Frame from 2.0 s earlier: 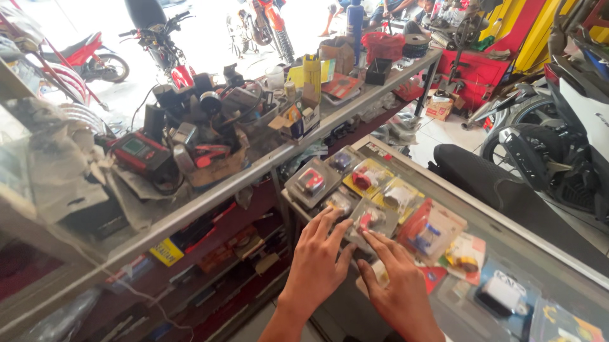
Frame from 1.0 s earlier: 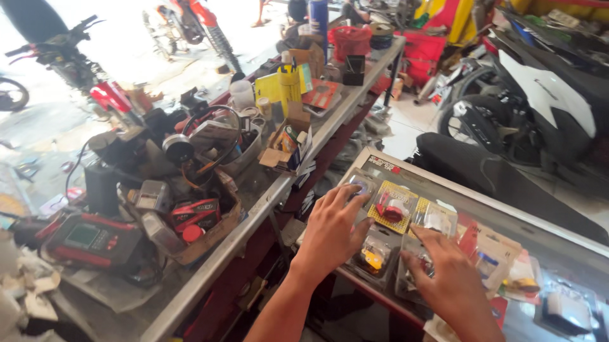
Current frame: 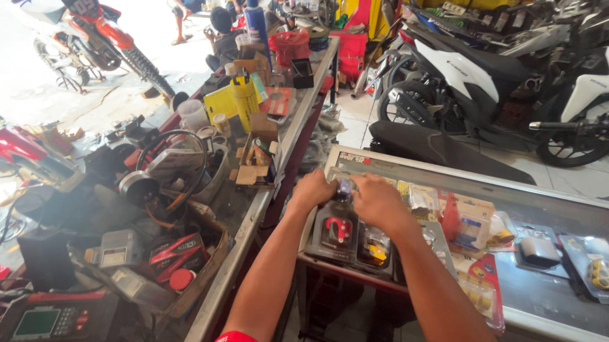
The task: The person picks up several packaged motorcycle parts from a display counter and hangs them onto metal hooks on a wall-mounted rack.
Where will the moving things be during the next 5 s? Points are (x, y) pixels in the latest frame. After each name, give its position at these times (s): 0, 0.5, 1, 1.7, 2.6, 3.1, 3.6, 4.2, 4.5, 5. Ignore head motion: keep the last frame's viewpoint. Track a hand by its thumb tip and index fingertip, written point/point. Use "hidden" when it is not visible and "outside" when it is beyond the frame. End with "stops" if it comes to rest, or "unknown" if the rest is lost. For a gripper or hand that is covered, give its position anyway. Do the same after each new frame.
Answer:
black MSX blister pack with blue part: (343, 187) (340, 184) (336, 158) (432, 224) outside outside outside outside outside hidden
left hand: (338, 182)/(320, 178) (343, 179)/(336, 185) (336, 155)/(335, 156) (429, 230)/(424, 220) outside outside outside unknown
right hand: (353, 191)/(351, 177) (348, 189)/(343, 180) (358, 172)/(374, 142) (440, 246)/(467, 211) outside outside outside unknown

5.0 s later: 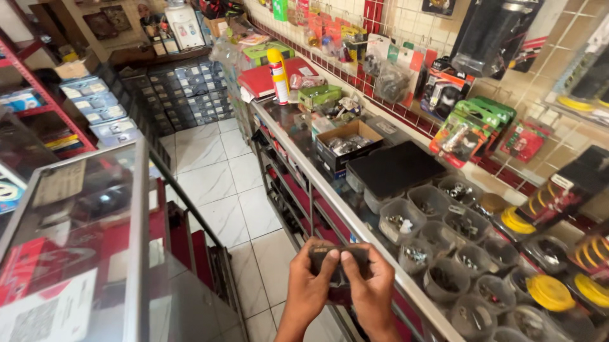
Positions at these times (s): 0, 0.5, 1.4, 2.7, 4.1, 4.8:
black MSX blister pack with blue part: (340, 273) (372, 210) (400, 109) outside outside outside
left hand: (337, 250)/(335, 253) (370, 187)/(367, 191) (391, 69)/(390, 71) outside outside outside
right hand: (345, 253)/(345, 254) (383, 191)/(380, 191) (413, 93)/(412, 99) outside outside outside

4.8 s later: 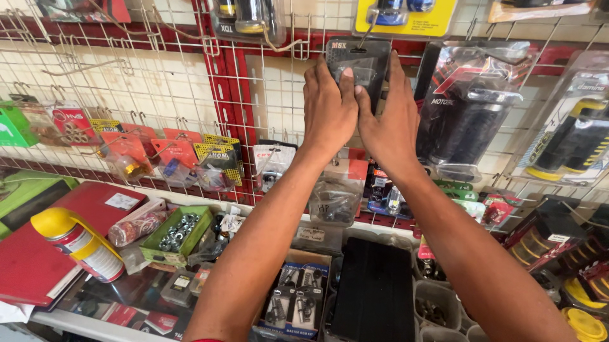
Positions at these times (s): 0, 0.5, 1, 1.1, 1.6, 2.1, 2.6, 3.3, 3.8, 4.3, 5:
left hand: (349, 73)/(319, 55) (351, 92)/(315, 60) (310, 187)/(304, 147) (307, 214)/(300, 171) outside outside unknown
right hand: (361, 92)/(396, 52) (359, 102)/(402, 62) (327, 198)/(324, 170) (326, 221)/(317, 187) outside/(328, 336) outside unknown

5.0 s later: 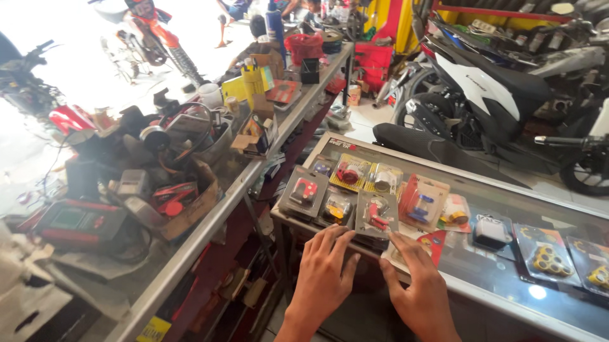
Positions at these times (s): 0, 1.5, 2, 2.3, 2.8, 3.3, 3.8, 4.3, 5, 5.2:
black MSX blister pack with blue part, red logo: (323, 168) (323, 168) (323, 168) (312, 164) (312, 156) (310, 125) (321, 108) (356, 125) (520, 301) outside
left hand: (356, 257)/(352, 232) (319, 151)/(308, 140) (316, 161)/(303, 161) (313, 160)/(301, 161) (317, 151)/(311, 156) (302, 126)/(303, 127) (311, 106)/(315, 108) (353, 103)/(358, 112) (565, 276)/(578, 259) outside
right hand: (384, 260)/(392, 233) (329, 155)/(327, 138) (320, 155)/(317, 150) (322, 168)/(319, 163) (319, 162)/(321, 153) (311, 144)/(314, 115) (318, 135)/(339, 84) (341, 155)/(380, 103) (571, 294)/(574, 286) outside

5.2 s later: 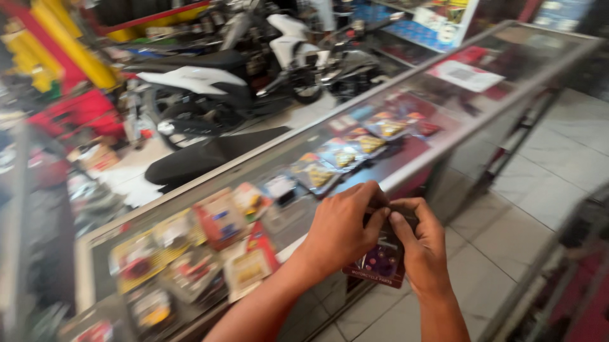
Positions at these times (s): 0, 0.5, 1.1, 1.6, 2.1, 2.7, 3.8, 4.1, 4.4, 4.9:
black MSX blister pack with blue part, red logo: (381, 247) (518, 241) (586, 222) (591, 209) outside outside outside outside outside outside
left hand: (384, 210)/(380, 203) (511, 205)/(509, 203) (563, 203)/(564, 209) (580, 184)/(581, 193) outside outside outside outside outside outside
right hand: (395, 214)/(390, 208) (530, 231)/(522, 224) (590, 229)/(606, 223) outside outside outside outside outside outside outside

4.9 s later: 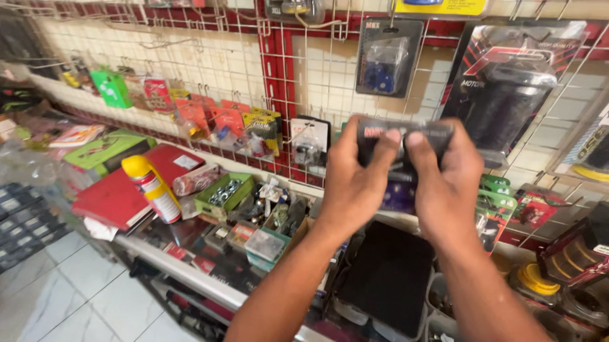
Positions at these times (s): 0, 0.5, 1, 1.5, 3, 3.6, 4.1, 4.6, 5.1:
black MSX blister pack with blue part, red logo: (402, 166) (390, 35) (386, 35) (383, 51) (380, 51) (379, 51) (378, 57) stops
left hand: (398, 133)/(392, 132) outside outside (382, 17)/(376, 19) (370, 63)/(366, 48) (365, 72)/(360, 55) (354, 104)/(332, 74) (320, 188)/(306, 147) (264, 271)/(249, 240)
right hand: (414, 134)/(416, 141) outside outside (403, 30)/(419, 19) (372, 84)/(401, 49) (369, 92)/(415, 53) (367, 119)/(420, 81) (332, 216)/(350, 180) (274, 284)/(276, 248)

